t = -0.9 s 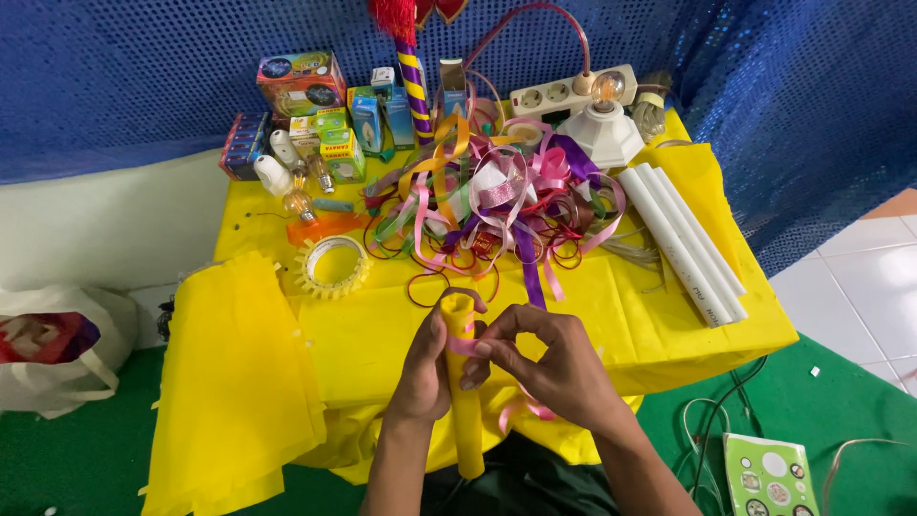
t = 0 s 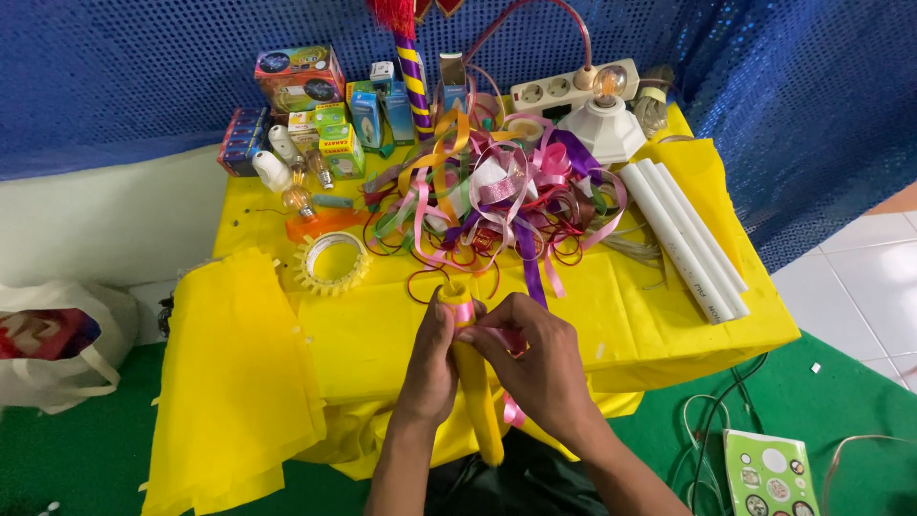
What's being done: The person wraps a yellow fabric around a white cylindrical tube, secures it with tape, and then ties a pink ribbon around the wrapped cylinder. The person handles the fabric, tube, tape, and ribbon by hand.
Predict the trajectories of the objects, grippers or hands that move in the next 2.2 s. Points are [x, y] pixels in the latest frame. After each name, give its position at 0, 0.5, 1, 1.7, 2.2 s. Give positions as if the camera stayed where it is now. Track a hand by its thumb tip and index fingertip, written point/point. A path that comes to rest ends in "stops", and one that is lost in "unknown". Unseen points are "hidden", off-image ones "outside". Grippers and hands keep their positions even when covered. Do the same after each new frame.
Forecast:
pink satin ribbon: [463, 315] [463, 335] stops
left hand: [439, 306]/[481, 312] [422, 300]/[476, 314] [422, 301]/[459, 301] [430, 308]/[461, 300] [420, 305]/[448, 303]

